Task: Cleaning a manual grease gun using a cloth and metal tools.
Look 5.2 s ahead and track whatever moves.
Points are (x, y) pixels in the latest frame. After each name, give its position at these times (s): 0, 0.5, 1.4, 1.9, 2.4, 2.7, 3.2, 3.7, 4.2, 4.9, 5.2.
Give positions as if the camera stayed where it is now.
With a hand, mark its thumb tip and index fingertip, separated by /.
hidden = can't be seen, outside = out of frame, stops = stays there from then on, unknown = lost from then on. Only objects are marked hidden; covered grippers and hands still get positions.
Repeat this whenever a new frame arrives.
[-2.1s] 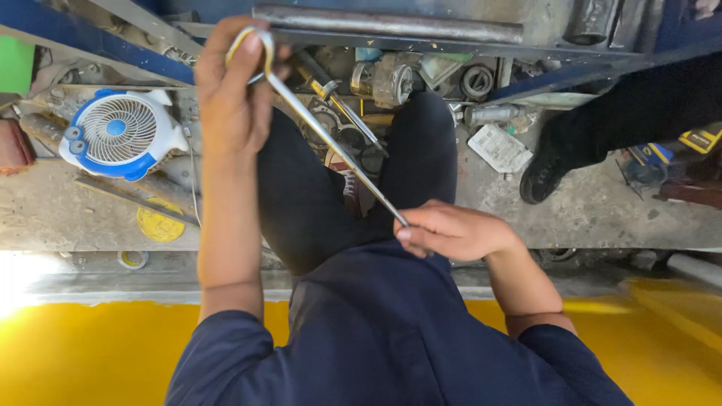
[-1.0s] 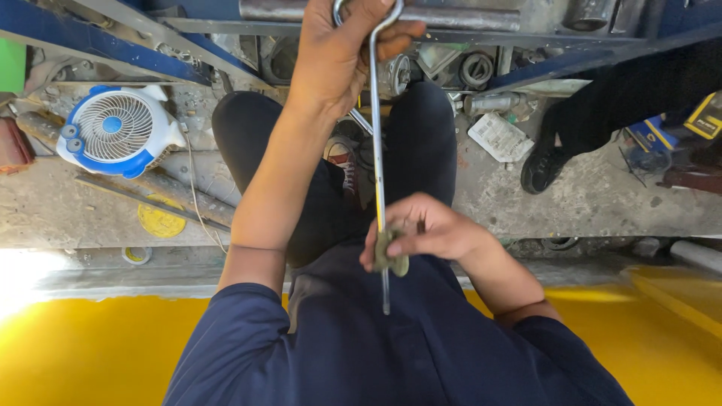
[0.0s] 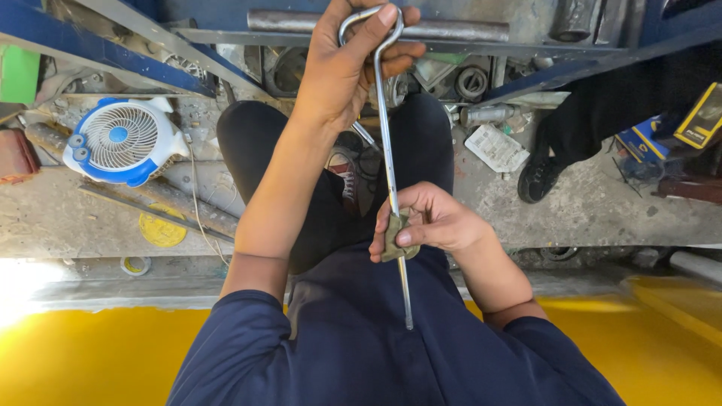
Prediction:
metal rod with loop handle: (389, 167) (396, 163) (417, 200) (322, 96) (411, 159) (451, 97) (425, 99) (416, 80) (363, 97) (359, 108) (359, 110)
small olive-green cloth: (398, 237) (406, 235) (406, 173) (409, 229) (403, 166) (442, 122) (469, 45) (567, 8) (478, 38) (478, 50) (460, 69)
left hand: (380, 16)/(387, 7) (376, 12)/outside (398, 7)/(392, 8) outside (403, 27)/(408, 13) (435, 164)/(437, 170) (384, 168)/(384, 180) (370, 157)/(375, 150) (316, 127)/(302, 94) (317, 136)/(313, 104) (308, 137)/(304, 109)
right hand: (402, 241)/(382, 229) (411, 239)/(388, 224) (410, 159)/(388, 157) (394, 214)/(389, 227) (402, 133)/(392, 147) (468, 63)/(446, 80) (485, 35)/outside (589, 5)/outside (475, 32)/(457, 13) (515, 14)/(462, 7) (467, 58)/(467, 28)

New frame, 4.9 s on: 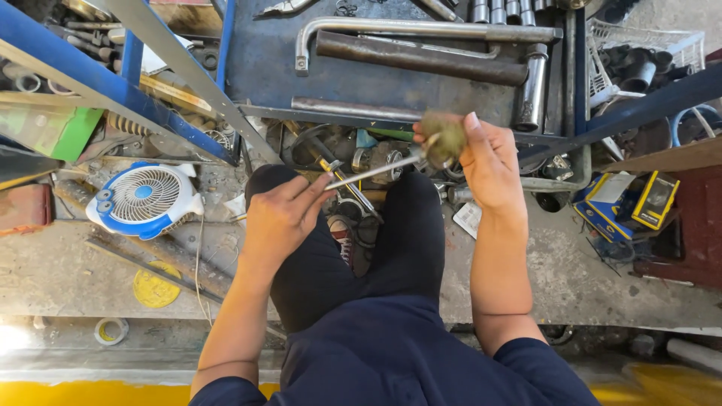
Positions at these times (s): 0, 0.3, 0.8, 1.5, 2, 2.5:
metal rod with loop handle: (363, 175) (363, 177) (357, 189) (339, 173) (399, 170) (375, 146)
small olive-green cloth: (443, 140) (433, 152) (451, 158) (423, 149) (471, 136) (457, 150)
left hand: (330, 195)/(330, 172) (324, 195)/(324, 175) (334, 200)/(333, 182) (309, 187)/(304, 168) (378, 186)/(376, 175) (345, 158)/(349, 137)
right hand: (463, 120)/(431, 115) (437, 146)/(436, 128) (465, 157)/(476, 146) (424, 153)/(421, 136) (475, 144)/(494, 125) (468, 151)/(474, 144)

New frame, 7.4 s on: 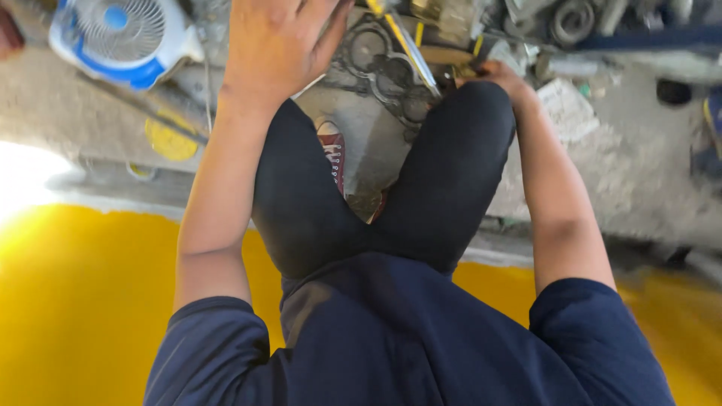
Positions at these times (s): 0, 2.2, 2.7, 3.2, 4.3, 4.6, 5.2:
green manual grease gun: hidden hidden outside outside (419, 9) (410, 32) (418, 41)

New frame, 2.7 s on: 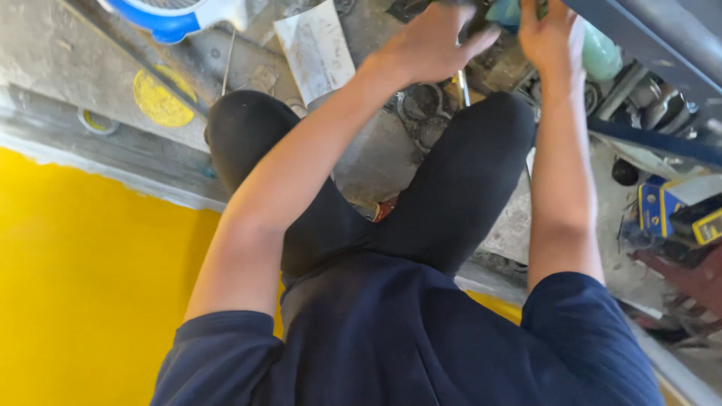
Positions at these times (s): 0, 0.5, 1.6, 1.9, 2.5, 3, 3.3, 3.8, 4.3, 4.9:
small olive-green cloth: hidden hidden hidden hidden hidden (434, 89) (447, 111) (547, 134) (473, 64) (506, 81)
green manual grease gun: (598, 51) (594, 73) (524, 85) (505, 101) (501, 105) (501, 104) (501, 102) stops
left hand: (495, 37)/(467, 31) (469, 17)/(472, 37) (436, 14)/(444, 20) (430, 14)/(443, 4) (426, 14)/(454, 22) outside/(453, 8) (439, 1)/outside outside outside outside
right hand: (532, 3)/outside (552, 46)/(559, 51) (561, 94)/(540, 82) (526, 114)/(514, 100) (448, 94)/(453, 81) (452, 100)/(451, 88) (468, 119)/(465, 106) (534, 134)/(568, 124) (412, 87)/(502, 58) (439, 86)/(524, 77)

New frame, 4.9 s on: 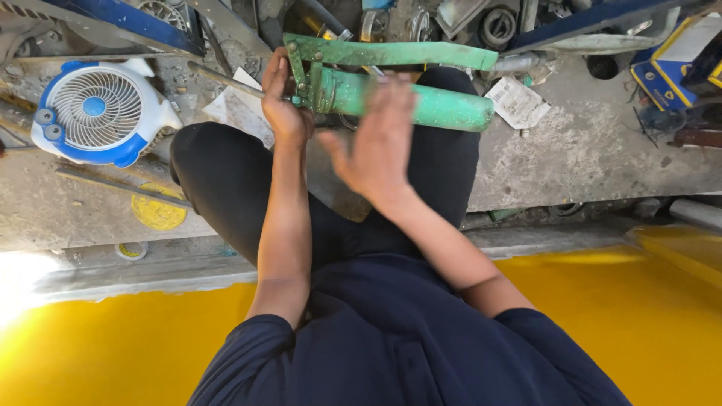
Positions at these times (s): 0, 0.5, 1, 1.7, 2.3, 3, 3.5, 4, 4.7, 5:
small olive-green cloth: (378, 92) (468, 90) (410, 80) (393, 84) (361, 105) (435, 91) (498, 92) (491, 85) (432, 69) (394, 64)
green manual grease gun: (395, 101) (389, 98) (393, 98) (402, 98) (417, 108) (430, 101) (441, 117) (434, 106) (421, 82) (430, 72)
left hand: (278, 65)/(286, 49) (272, 58)/(291, 48) (269, 58)/(292, 55) (281, 62)/(295, 54) (309, 71)/(314, 50) (337, 76)/(329, 55) (335, 97)/(325, 77) (319, 99)/(316, 77) (310, 92)/(315, 71) (314, 88)/(323, 68)
right hand: (325, 126)/(393, 80) (410, 106)/(462, 86) (354, 123)/(402, 78) (333, 131)/(392, 77) (355, 133)/(366, 94) (419, 126)/(432, 89) (472, 123)/(487, 88) (482, 108)/(490, 84) (431, 110)/(428, 69) (380, 119)/(410, 70)

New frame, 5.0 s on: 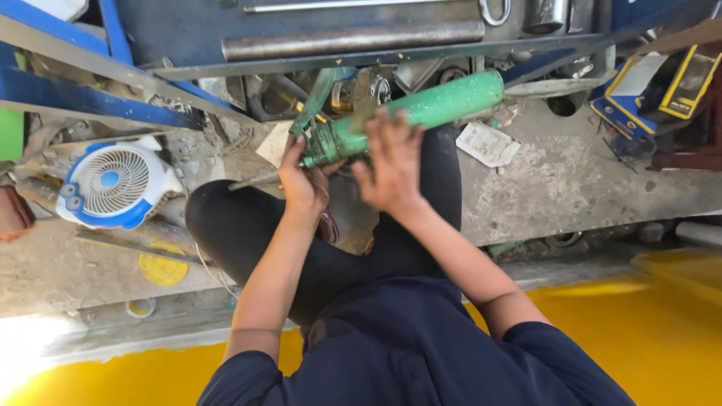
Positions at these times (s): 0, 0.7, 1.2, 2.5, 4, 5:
small olive-green cloth: (365, 113) (410, 99) (386, 106) hidden (370, 105) (412, 76)
green manual grease gun: (400, 116) (400, 118) (399, 118) (411, 131) (419, 133) (436, 97)
left hand: (300, 138)/(308, 120) (297, 129)/(310, 113) (299, 120)/(312, 109) (301, 115)/(315, 101) (319, 118)/(321, 108) (325, 128)/(341, 110)
right hand: (359, 160)/(379, 116) (376, 136)/(401, 90) (333, 153)/(370, 99) (405, 149)/(442, 111) (337, 184)/(370, 119) (389, 155)/(430, 96)

